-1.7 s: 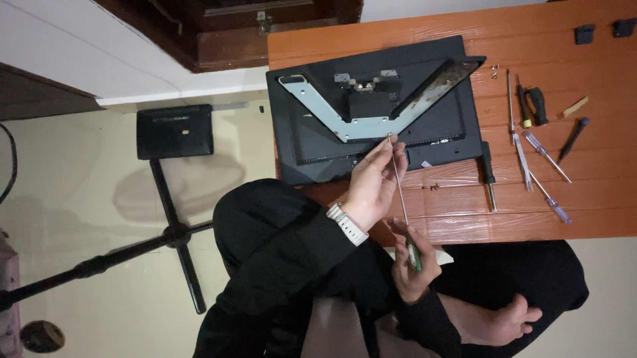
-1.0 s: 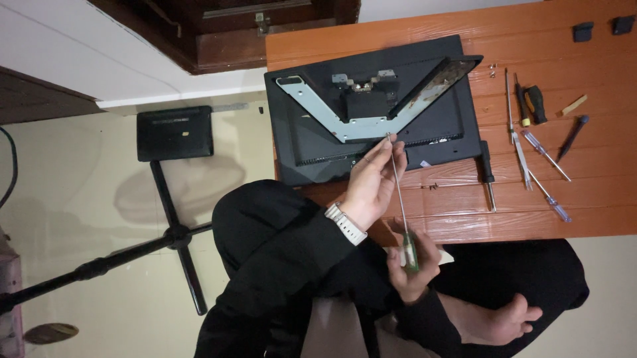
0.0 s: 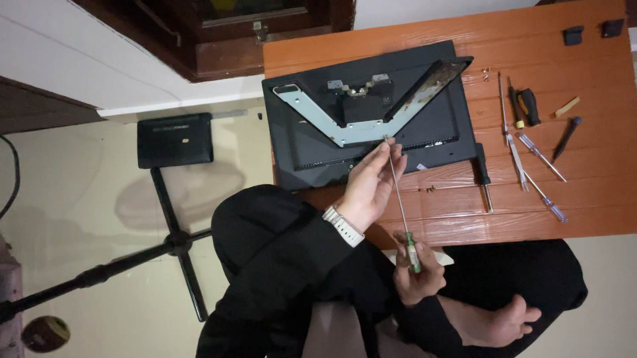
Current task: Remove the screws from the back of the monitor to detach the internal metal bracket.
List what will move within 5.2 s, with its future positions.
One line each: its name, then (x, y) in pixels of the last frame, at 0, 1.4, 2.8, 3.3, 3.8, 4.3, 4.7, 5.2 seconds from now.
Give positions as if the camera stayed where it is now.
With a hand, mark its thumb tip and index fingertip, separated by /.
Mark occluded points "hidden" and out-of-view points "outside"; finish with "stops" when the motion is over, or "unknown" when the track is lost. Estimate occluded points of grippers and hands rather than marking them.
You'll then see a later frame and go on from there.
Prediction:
right hand: (399, 248)/(419, 248) (404, 248)/(422, 247) (392, 255)/(402, 247) (395, 249)/(412, 249) (397, 252)/(411, 250) (398, 250)/(392, 261) (399, 253)/(409, 252) (396, 254)/(417, 250)

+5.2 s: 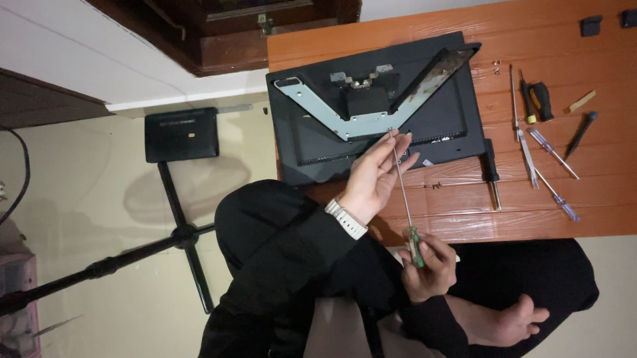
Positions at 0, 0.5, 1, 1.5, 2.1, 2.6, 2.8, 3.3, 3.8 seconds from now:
right hand: (401, 250)/(422, 246) (397, 250)/(406, 256) (403, 251)/(420, 252) (408, 246)/(418, 251) (406, 248)/(423, 250) (398, 252)/(424, 255) (396, 254)/(423, 255) (401, 250)/(420, 250) (401, 251)/(424, 255)

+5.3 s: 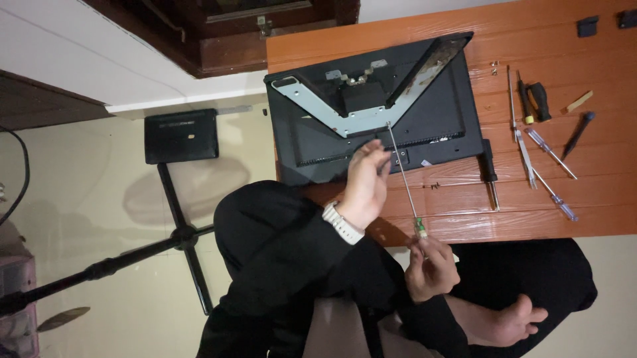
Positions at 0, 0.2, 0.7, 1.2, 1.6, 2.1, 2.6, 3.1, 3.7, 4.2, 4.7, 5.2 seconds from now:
long screwdriver with green handle: (413, 207) (413, 208) (411, 208) (412, 206) (409, 207) (407, 206) (423, 207) (553, 257) (491, 227) (481, 221) (489, 223) (492, 224)
left hand: (387, 155)/(379, 141) (380, 151)/(377, 126) (371, 132)/(378, 78) (371, 140)/(373, 87) (367, 136)/(374, 87) (367, 137)/(375, 87) (367, 137)/(374, 88) (380, 141)/(378, 92) (378, 130)/(377, 94) (384, 133)/(379, 93) stops
right hand: (416, 248)/(426, 242) (414, 247)/(421, 241) (415, 246)/(422, 240) (416, 246)/(427, 239) (411, 246)/(427, 237) (400, 245)/(421, 248) (441, 245)/(450, 240) (599, 290)/(587, 273) (539, 252)/(538, 244) (525, 246)/(526, 238) (533, 248)/(535, 242) (537, 251)/(537, 243)

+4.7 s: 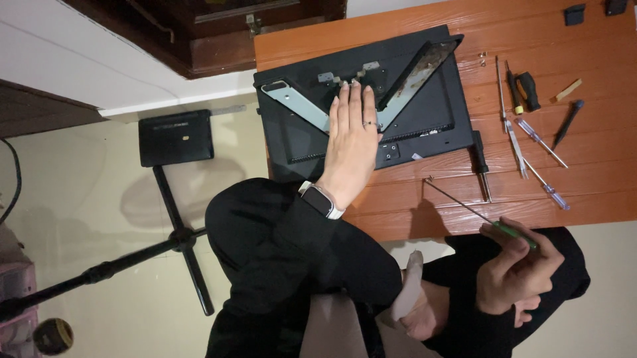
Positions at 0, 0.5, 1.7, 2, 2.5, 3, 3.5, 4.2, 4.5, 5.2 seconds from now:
long screwdriver with green handle: (483, 217) (486, 217) (495, 220) (496, 220) (497, 220) (499, 221) (495, 219) stops
right hand: (526, 240)/(528, 234) (530, 243)/(530, 235) (539, 247)/(540, 238) (538, 247)/(539, 237) (540, 246)/(540, 238) (548, 249)/(549, 241) (540, 246)/(539, 237) stops

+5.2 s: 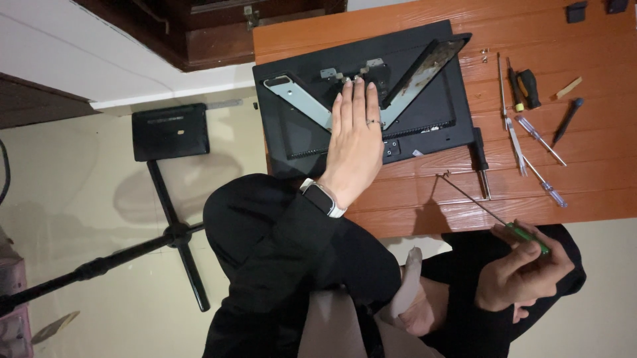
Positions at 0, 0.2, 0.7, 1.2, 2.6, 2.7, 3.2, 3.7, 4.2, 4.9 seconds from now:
small dark screw: hidden hidden hidden hidden hidden hidden (432, 177) (431, 175) (433, 151) (433, 137)
left hand: (374, 133)/(372, 87) (376, 135)/(373, 87) (376, 134)/(373, 87) (374, 134)/(373, 87) (376, 134)/(372, 87) (375, 133)/(372, 87) (374, 133)/(373, 88) (373, 132)/(373, 87) (361, 139)/(375, 85) (352, 122)/(370, 83)
right hand: (539, 245)/(539, 236) (539, 245)/(540, 237) (537, 244)/(537, 237) (533, 245)/(533, 237) (533, 246)/(533, 236) (532, 245)/(532, 236) (533, 245)/(534, 236) (540, 250)/(541, 238) (532, 264)/(536, 254) (525, 248)/(532, 246)

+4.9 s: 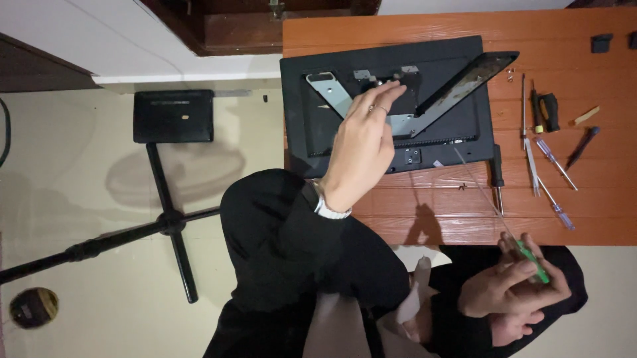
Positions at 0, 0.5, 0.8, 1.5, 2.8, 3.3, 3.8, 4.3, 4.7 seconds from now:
long screwdriver with green handle: (503, 221) (499, 216) (494, 208) (497, 210) (486, 207) stops
small dark screw: (454, 146) (463, 149) (454, 142) (456, 144) (445, 144) (448, 144) (448, 145) (437, 147) hidden
left hand: (378, 123)/(403, 86) (400, 135)/(420, 115) (414, 149)/(427, 135) (414, 150)/(425, 136) (427, 177)/(432, 176) (427, 175)/(430, 173) (426, 176)/(431, 174) (424, 171)/(431, 167) (418, 161)/(435, 144)
right hand: (538, 263)/(543, 262) (517, 248)/(529, 247) (510, 238)/(522, 234) (521, 246)/(529, 245) (510, 239)/(518, 237) (513, 240)/(519, 241) (509, 234)/(516, 233) (511, 235)/(518, 231) (516, 237)/(521, 233)

